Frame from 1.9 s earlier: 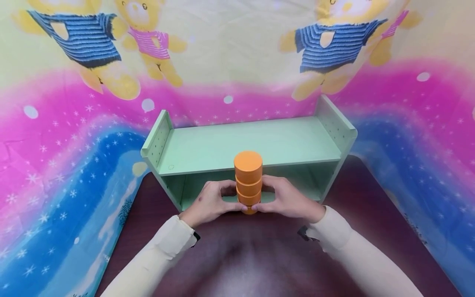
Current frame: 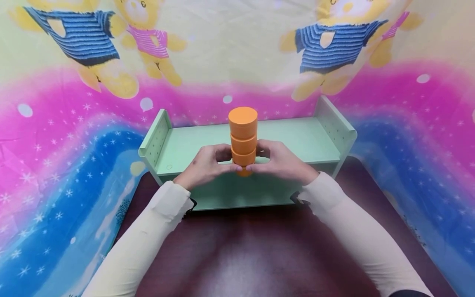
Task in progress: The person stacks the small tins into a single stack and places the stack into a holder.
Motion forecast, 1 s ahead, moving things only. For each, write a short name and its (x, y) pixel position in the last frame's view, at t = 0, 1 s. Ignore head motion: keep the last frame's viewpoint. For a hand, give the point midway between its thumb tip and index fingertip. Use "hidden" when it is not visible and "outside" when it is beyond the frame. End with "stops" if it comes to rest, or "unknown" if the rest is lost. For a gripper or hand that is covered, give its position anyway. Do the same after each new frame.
left hand: (244, 161) (245, 150)
right hand: (246, 159) (247, 149)

